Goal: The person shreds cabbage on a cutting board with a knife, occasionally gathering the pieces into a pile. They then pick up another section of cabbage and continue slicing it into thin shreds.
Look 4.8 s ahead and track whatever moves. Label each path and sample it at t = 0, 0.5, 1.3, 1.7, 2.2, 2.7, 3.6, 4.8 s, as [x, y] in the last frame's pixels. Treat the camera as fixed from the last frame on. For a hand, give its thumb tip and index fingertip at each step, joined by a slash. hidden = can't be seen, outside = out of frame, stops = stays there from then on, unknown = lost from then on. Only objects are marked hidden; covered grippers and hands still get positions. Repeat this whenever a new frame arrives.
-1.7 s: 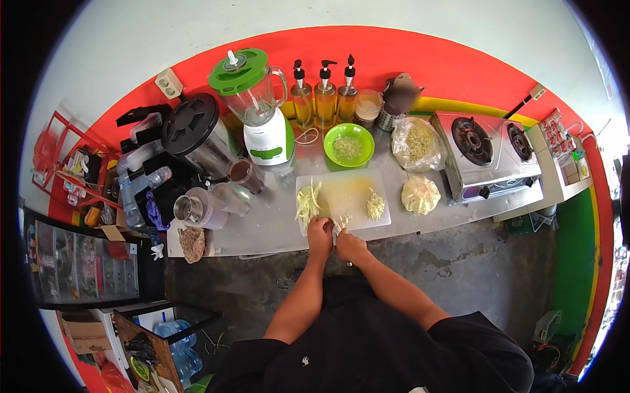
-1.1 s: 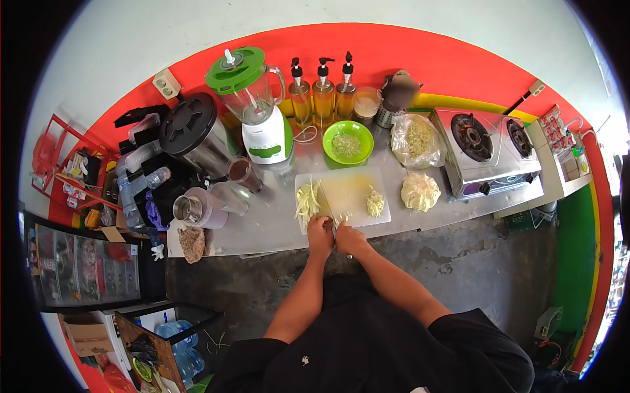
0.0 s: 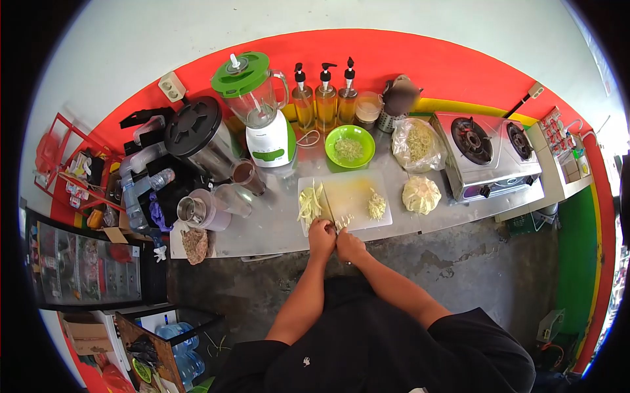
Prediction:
kitchen knife: [332, 214] [331, 217] [364, 201] [356, 201] [351, 205] [366, 204] [348, 211] [341, 215]
small bunch of cabbage strips: hidden hidden hidden [322, 206] [315, 207] [324, 208] [339, 222] [340, 225]
left hand: [329, 225]/[331, 222] [322, 223]/[322, 216] [333, 215]/[326, 200] [327, 205]/[326, 198] [325, 197]/[323, 195] [334, 202]/[329, 201] [340, 220]/[340, 216] [339, 225]/[341, 222]
right hand: [340, 244]/[346, 235] [342, 248]/[349, 241] [369, 232]/[376, 227] [361, 226]/[367, 222] [355, 228]/[361, 224] [366, 230]/[374, 229] [354, 234]/[361, 232] [347, 242]/[354, 234]

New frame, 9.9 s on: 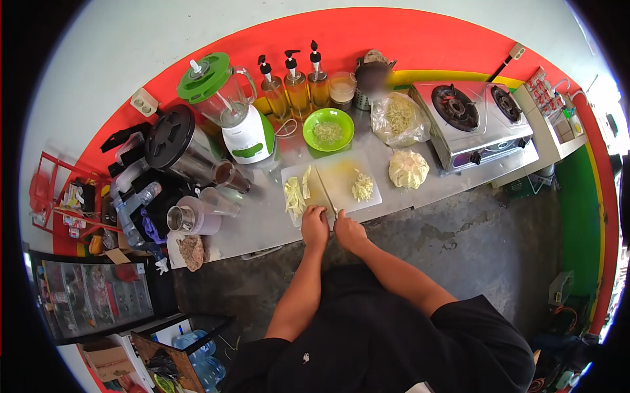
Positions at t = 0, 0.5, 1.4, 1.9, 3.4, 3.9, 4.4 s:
kitchen knife: [328, 196] [344, 189] [332, 195] stops
right hand: [337, 220]/[343, 216] [351, 212]/[359, 210] [346, 216]/[349, 211] stops

